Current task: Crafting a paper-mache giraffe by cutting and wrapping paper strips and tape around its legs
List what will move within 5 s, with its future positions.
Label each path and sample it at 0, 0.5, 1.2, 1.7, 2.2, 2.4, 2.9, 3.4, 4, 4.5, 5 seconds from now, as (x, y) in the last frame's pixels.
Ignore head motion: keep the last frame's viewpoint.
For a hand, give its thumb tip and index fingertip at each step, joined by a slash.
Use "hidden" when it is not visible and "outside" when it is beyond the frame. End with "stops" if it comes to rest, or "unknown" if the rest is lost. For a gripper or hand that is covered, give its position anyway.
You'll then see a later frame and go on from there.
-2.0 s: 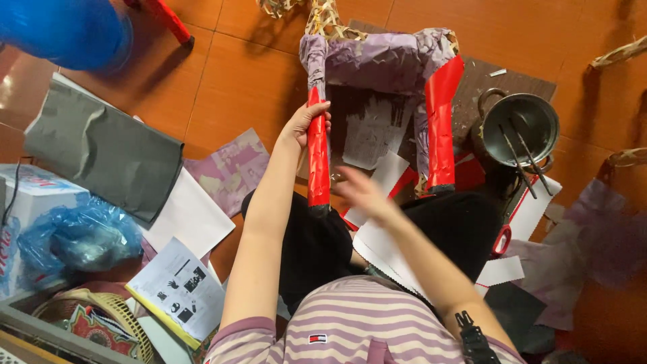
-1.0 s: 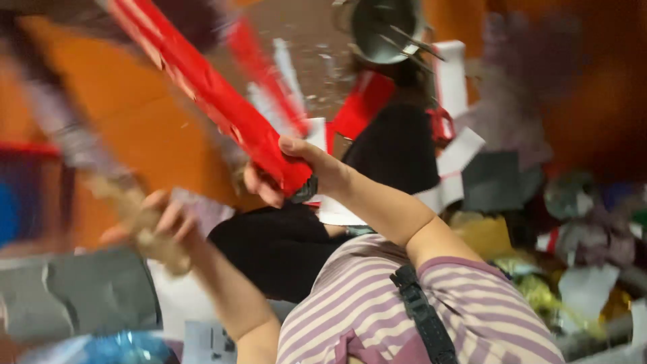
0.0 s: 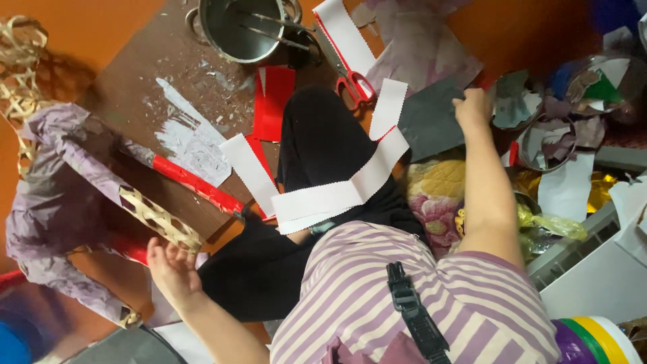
paper-mache giraffe: (66, 187) (60, 221) (60, 221) (60, 221) (60, 221) (60, 221) (65, 253) (51, 272) (42, 276) (15, 242) (26, 215)
dark gray paper square: (433, 119) (300, 157) (247, 211) (266, 192) (286, 186) (291, 186) (280, 182) (276, 146) (190, 92) stops
red-handled scissors: (348, 78) (348, 78) (348, 78) (348, 78) (346, 69) (360, 71) (160, 245) (136, 254) (146, 246) (278, 81) (327, 65)
left hand: (155, 246)/(155, 239) (263, 220)/(292, 207) (226, 234)/(206, 226) (246, 222)/(224, 218) (267, 212)/(248, 199) (261, 209)/(254, 201) (219, 216)/(225, 207) (202, 230)/(203, 207) (207, 220)/(209, 207) (196, 242)/(215, 210) (200, 243)/(214, 217)
right hand: (452, 101)/(463, 96) (289, 211)/(278, 210) (245, 227)/(232, 209) (280, 184)/(264, 168) (351, 91)/(349, 54) (369, 90)/(368, 63) (180, 231)/(160, 226) (141, 227)/(147, 233) (150, 212)/(158, 213) (273, 68)/(276, 60) (335, 69)/(335, 68)

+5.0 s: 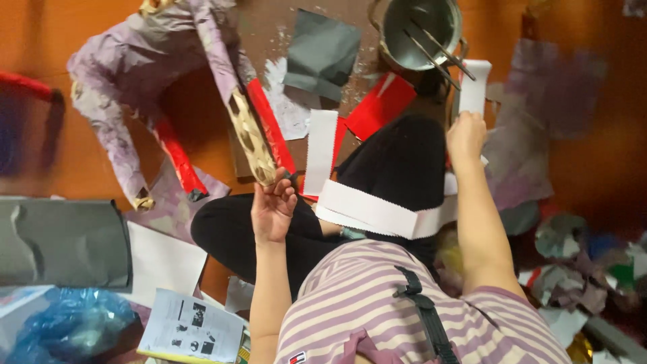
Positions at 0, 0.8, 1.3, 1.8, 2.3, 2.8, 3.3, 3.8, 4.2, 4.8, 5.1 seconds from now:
paper-mache giraffe: (157, 61) (111, 127) (111, 127) (111, 127) (111, 127) (132, 106) (140, 104) (147, 99) (148, 98) (143, 101) (141, 116)
dark gray paper square: (322, 55) (317, 138) (296, 179) (291, 168) (273, 163) (275, 166) (292, 162) (298, 157) (290, 159) (278, 165) (275, 165)
red-handled scissors: (455, 113) (460, 139) stops
left hand: (257, 184)/(282, 170) (305, 171)/(305, 168) (258, 193)/(266, 190) (252, 188)/(269, 181) (272, 189)/(253, 168) (257, 161)/(245, 153) (276, 148)/(254, 129) (285, 149)/(262, 131) (277, 147)/(265, 132) (270, 147)/(266, 133) (267, 142)/(270, 130)
right hand: (454, 120)/(454, 119) (310, 200)/(301, 187) (305, 174)/(308, 176) (306, 167)/(294, 138) (265, 166)/(270, 165) (262, 164)/(264, 157) (293, 139)/(285, 138) (285, 170)/(293, 166) (281, 170)/(280, 157) (276, 151)/(265, 150) (280, 151)/(273, 149)

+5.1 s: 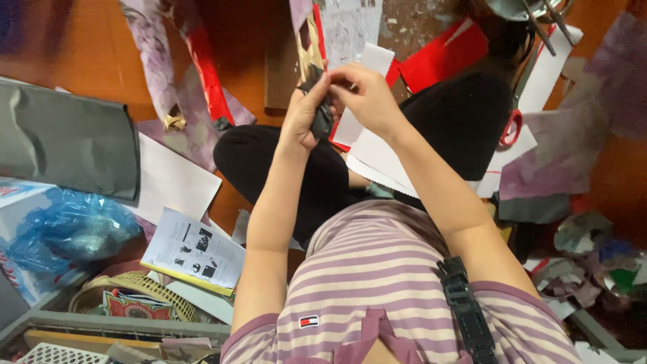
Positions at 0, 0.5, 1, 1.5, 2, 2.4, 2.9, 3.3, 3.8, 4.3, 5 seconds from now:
paper-mache giraffe: (187, 10) outside outside outside outside outside outside outside outside outside outside
dark gray paper square: (319, 106) (323, 113) (323, 118) (328, 114) (323, 118) (323, 133) (325, 133) (327, 134) (327, 134) hidden hidden
long red paper strip with white back: (382, 162) (413, 176) (426, 150) (519, 62) (519, 59) (398, 136) (396, 124) (396, 115) (407, 106) (406, 105) (405, 45)
left hand: (325, 76)/(326, 64) (323, 72)/(323, 71) (323, 77)/(322, 75) (328, 74)/(326, 85) (325, 79)/(328, 77) (315, 80)/(327, 82) (271, 88)/(301, 87) (305, 104)/(306, 106) (303, 106)/(305, 112) (338, 103)/(311, 84) (338, 111)/(317, 86)
right hand: (336, 91)/(329, 86) (393, 161)/(394, 147) (416, 122)/(411, 120) outside (461, 8)/outside (320, 112)/(306, 87) (316, 131)/(298, 105) (360, 139)/(360, 165) (343, 111)/(348, 101) (338, 110)/(343, 104) (316, 89)/(321, 72)

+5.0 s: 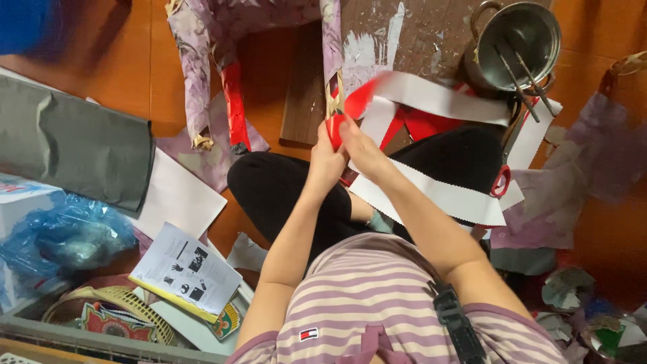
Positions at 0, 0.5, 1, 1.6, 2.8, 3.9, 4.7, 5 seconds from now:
paper-mache giraffe: (253, 20) (251, 18) (244, 24) (248, 14) (253, 6) (261, 2) (250, 0) (251, 5)
dark gray paper square: hidden (346, 159) hidden hidden (328, 162) (335, 169) (320, 166) (326, 170)
long red paper strip with white back: (414, 91) (411, 94) (281, 40) (390, 100) (367, 66) (308, 91) (373, 65) (340, 73)
left hand: (350, 141)/(333, 117) (341, 142)/(307, 110) (362, 74)/(381, 58) (347, 123)/(323, 102) (341, 96)/(308, 63) (357, 119)/(314, 75) (348, 84)/(315, 56) (341, 93)/(318, 67)
right hand: (334, 119)/(338, 107) (324, 119)/(329, 121) (326, 132)/(349, 99) (348, 118)/(346, 131) (347, 96)/(347, 108) (321, 86)/(324, 91) (343, 82)/(341, 92) (331, 73)/(325, 82)

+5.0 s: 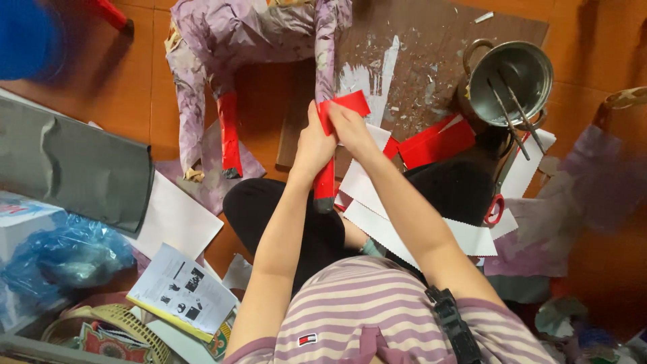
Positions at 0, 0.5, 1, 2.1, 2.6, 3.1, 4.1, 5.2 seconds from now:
paper-mache giraffe: (253, 42) (256, 25) (247, 35) (266, 36) (268, 43) (254, 42) (244, 38) (243, 34)
long red paper strip with white back: (339, 109) (300, 71) (341, 88) (333, 139) (332, 147) (322, 129) (319, 126) (321, 120)
thin glue brush: (508, 119) (508, 119) (508, 119) (508, 119) (484, 124) (347, 102) hidden (491, 117)
left hand: (338, 132)/(317, 104) (304, 67)/(276, 27) (335, 100)/(307, 77) (327, 82)/(310, 39) (332, 73)/(331, 55) (299, 71)/(300, 53) (269, 61)/(299, 46) (335, 117)/(307, 83)
right hand: (330, 108)/(325, 115) (316, 100)/(326, 83) (337, 91)/(335, 105) (437, 112)/(443, 103) (489, 159)/(484, 144) (369, 139)/(368, 122) (397, 129)/(390, 115) (330, 70)/(331, 78)

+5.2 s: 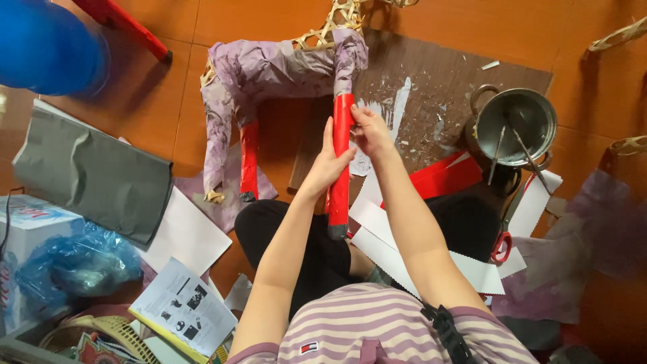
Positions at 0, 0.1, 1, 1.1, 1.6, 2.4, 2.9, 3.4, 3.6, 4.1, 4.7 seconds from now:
paper-mache giraffe: (278, 73) (279, 74) (298, 89) (316, 79) (370, 83) (379, 105) (379, 105) (362, 106) (362, 101) (367, 107) (384, 55)
dark gray paper square: (338, 232) (337, 234) (337, 225) (374, 193) (486, 145) hidden hidden (515, 154) (518, 153) (517, 151) (491, 119)
long red paper strip with white back: (341, 152) (340, 156) (345, 156) (375, 127) (472, 121) hidden hidden (495, 121) (496, 116) (500, 125) (468, 64)
dark gray paper piece: (526, 334) (526, 334) (526, 334) (526, 334) (526, 334) (526, 334) (544, 330) (548, 339) (550, 341) (558, 338) (591, 356)
left hand: (356, 150)/(332, 118) (355, 150)/(331, 117) (208, 179)/(208, 175) (232, 169)/(236, 168) (333, 175)/(333, 171) (323, 177)/(320, 170) (321, 178)/(323, 173) (331, 151)/(358, 139) (344, 145)/(356, 146) (342, 147)/(351, 156) (338, 171)/(341, 168)
right hand: (351, 106)/(352, 113) (350, 107)/(343, 116) (352, 222)/(346, 212) (383, 199)/(377, 201) (537, 261)/(541, 260) (558, 330)/(560, 335) (561, 339)/(576, 342) outside (577, 361)/outside (598, 350)/(606, 357) outside

